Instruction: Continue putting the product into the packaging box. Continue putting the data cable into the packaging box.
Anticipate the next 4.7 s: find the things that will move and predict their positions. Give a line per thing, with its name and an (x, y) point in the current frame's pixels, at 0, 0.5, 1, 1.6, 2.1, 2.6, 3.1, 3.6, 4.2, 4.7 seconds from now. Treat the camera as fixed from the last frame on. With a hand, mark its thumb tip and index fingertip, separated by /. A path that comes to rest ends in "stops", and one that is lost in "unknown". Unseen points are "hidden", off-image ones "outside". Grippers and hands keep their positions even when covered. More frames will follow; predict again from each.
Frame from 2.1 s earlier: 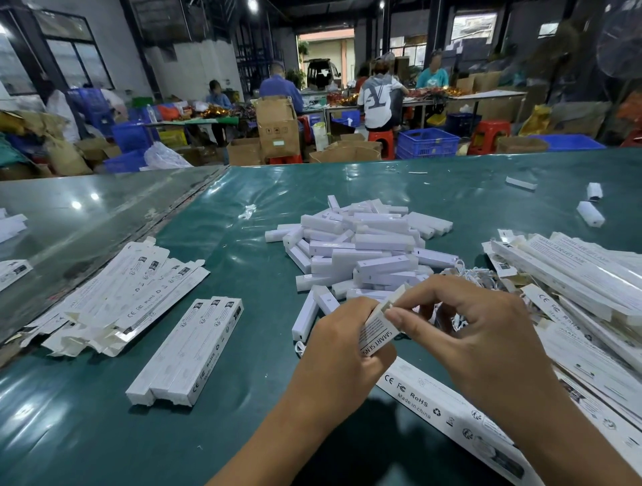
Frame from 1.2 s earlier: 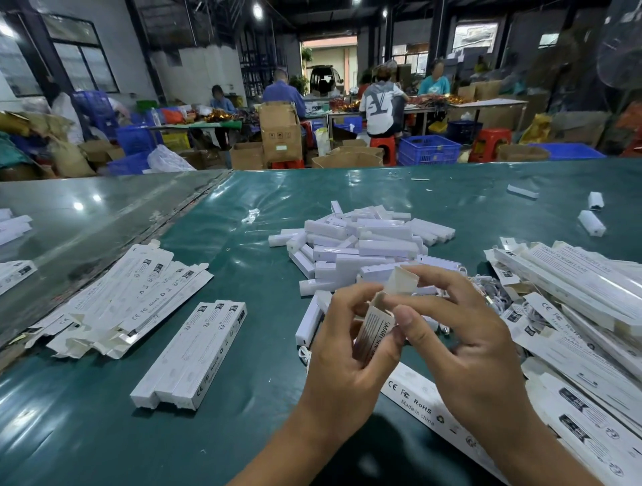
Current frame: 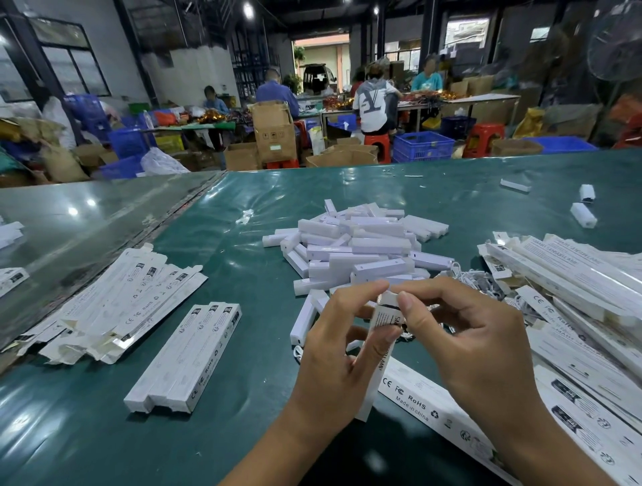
white printed packaging box: (378, 351) (370, 351) (402, 321) (394, 311) (396, 313) (363, 316) (252, 332) (239, 349) (226, 349) (213, 359)
white printed packaging box: (441, 419) (441, 419) (441, 419) (441, 419) (441, 419) (441, 419) (441, 419) (441, 419) (441, 419) (364, 336)
left hand: (392, 320)/(385, 281) (390, 315)/(376, 286) (383, 333)/(379, 303) (360, 312)/(356, 298) (368, 317)/(367, 317) (350, 323)/(354, 326) (252, 333)/(241, 339) (247, 345)/(222, 343) (243, 339)/(216, 329) (400, 366)/(402, 315)
right hand: (399, 299)/(393, 298) (405, 307)/(385, 292) (457, 285)/(428, 276) (453, 265)/(421, 286) (424, 286)/(419, 274) (430, 279)/(415, 289) (425, 287)/(411, 298) (426, 286)/(414, 298) (394, 342)/(413, 340) (389, 311)/(374, 309)

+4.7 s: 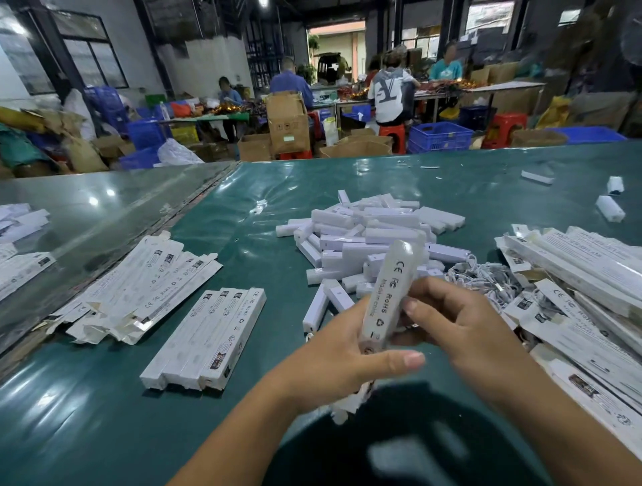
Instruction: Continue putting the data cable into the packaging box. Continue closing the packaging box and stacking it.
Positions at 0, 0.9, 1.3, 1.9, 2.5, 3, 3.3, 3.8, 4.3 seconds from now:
white printed packaging box: (379, 321) (384, 302) (393, 312) (384, 314) (381, 344) (362, 304) (280, 292) (341, 287) (355, 313)
white stick lamp: (338, 297) (338, 297) (338, 297) (338, 297) (338, 297) (340, 305) (341, 308) (407, 290) (444, 280)
left hand: (413, 355)/(416, 304) (398, 311)/(380, 305) (411, 326)/(379, 324) (398, 324)/(381, 316) (404, 346)/(387, 324) (391, 303)/(386, 283) (296, 270)/(291, 267) (361, 295)/(343, 305) (376, 319)/(349, 319)
right hand: (403, 300)/(387, 298) (435, 278)/(418, 254) (440, 276)/(434, 273) (436, 276)/(401, 272) (396, 300)/(388, 265) (409, 307)/(391, 299) (333, 363)/(337, 339) (399, 290)/(398, 284) (458, 256)/(461, 258)

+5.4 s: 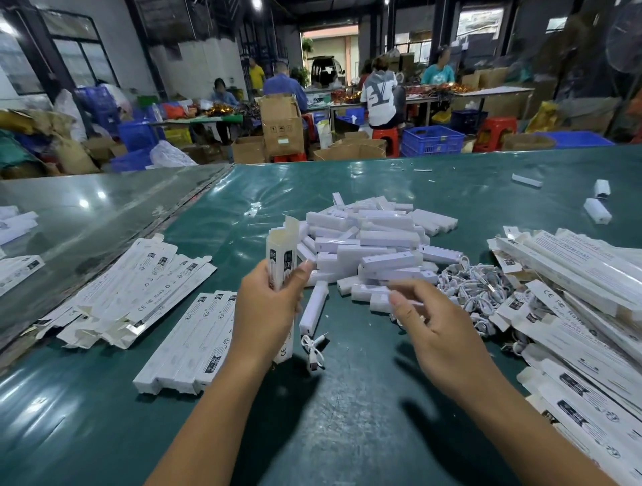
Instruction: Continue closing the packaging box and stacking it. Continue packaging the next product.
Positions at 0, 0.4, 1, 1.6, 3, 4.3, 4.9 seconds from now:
white printed packaging box: (283, 286) (323, 324) (332, 335) (346, 303) (362, 296) (380, 318) (384, 321)
coiled white data cable: (314, 352) (318, 361) (373, 333) (408, 286) hidden hidden hidden
left hand: (313, 260)/(302, 274) (324, 353)/(304, 350) (377, 331)/(375, 325) (358, 324)/(336, 323) (378, 312)/(378, 290) (388, 333)/(400, 285) (393, 333)/(383, 293)
right hand: (391, 294)/(380, 289) (380, 313)/(376, 314) (355, 348)/(360, 292) (414, 291)/(413, 281) (395, 303)/(380, 281) (395, 296)/(385, 295) (397, 295)/(389, 298)

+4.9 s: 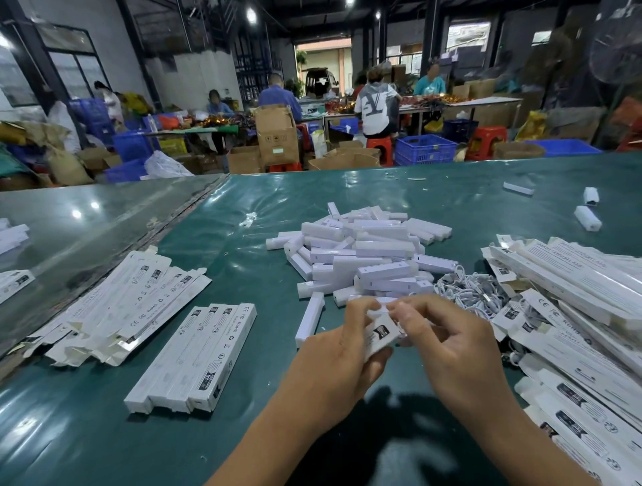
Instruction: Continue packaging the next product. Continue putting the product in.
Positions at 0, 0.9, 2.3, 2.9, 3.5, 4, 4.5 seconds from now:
white printed packaging box: (379, 336) (398, 352) (239, 359) stops
white printed packaging box: hidden hidden (547, 275) (485, 227) (346, 318) (370, 304) (366, 304)
left hand: (389, 346)/(379, 306) (407, 375)/(401, 332) (361, 338)/(340, 345) (384, 339)/(369, 347) (372, 316)/(362, 306) (372, 321)/(369, 293) (380, 323)/(367, 314)
right hand: (392, 308)/(385, 311) (438, 289)/(418, 291) (568, 308)/(593, 290) (514, 250)/(509, 261) (350, 362)/(352, 352) (411, 309)/(404, 293) (403, 322)/(392, 292)

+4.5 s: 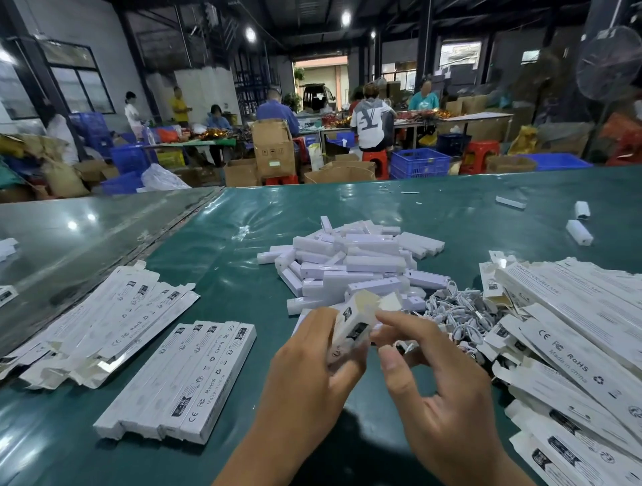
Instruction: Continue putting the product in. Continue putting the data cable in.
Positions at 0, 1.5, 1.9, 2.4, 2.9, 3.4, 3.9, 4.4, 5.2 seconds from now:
white printed packaging box: (351, 326) (352, 355) (354, 362) (332, 400) (339, 387) (297, 326) (327, 322) (336, 329) (323, 333)
white stick lamp: (301, 321) (301, 321) (301, 321) (301, 321) (301, 321) (340, 320) (376, 319) (410, 318) (405, 313)
left hand: (366, 345)/(354, 335) (367, 354)/(353, 347) (370, 369)/(361, 352) (380, 405)/(369, 385) (384, 387)/(378, 358) (324, 308)/(320, 306) (328, 335)/(309, 341) (363, 341)/(339, 325) (344, 344)/(326, 332)
right hand: (389, 345)/(377, 314) (393, 320)/(374, 309) (423, 317)/(374, 317) (379, 334)/(359, 316) (371, 340)/(352, 321) (378, 337)/(364, 344) (391, 325)/(380, 326) (434, 306)/(420, 309) (417, 314)/(414, 298)

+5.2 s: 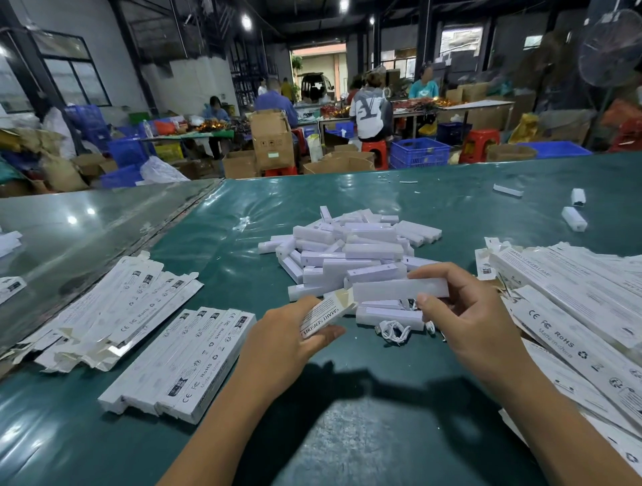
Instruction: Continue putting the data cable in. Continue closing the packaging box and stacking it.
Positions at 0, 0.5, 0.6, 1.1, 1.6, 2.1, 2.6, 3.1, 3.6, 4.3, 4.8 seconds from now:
white printed packaging box: (323, 316) (323, 315) (321, 316) (336, 341) (320, 294) (322, 323) (327, 319) (330, 335) (331, 338) (340, 304) (349, 342)
coiled white data cable: (393, 332) (393, 332) (393, 332) (393, 332) (393, 332) (392, 333) (381, 329) (362, 329) (358, 318) (391, 315) (394, 330)
left hand: (344, 325)/(326, 315) (345, 323)/(326, 316) (344, 326)/(327, 317) (369, 350)/(350, 330) (348, 300)/(340, 303) (353, 302)/(340, 301) (362, 316)/(354, 316) (361, 322)/(362, 322) (346, 300)/(353, 319) (348, 320)/(334, 317) (349, 348)/(349, 324)
right hand: (412, 296)/(410, 280) (410, 290)/(406, 283) (408, 299)/(402, 290) (415, 287)/(419, 273) (400, 308)/(396, 298) (388, 328)/(401, 332) (384, 318)/(380, 327) (366, 331)/(350, 314) (371, 322)/(356, 312) (397, 300)/(387, 299) (395, 327)/(388, 324)

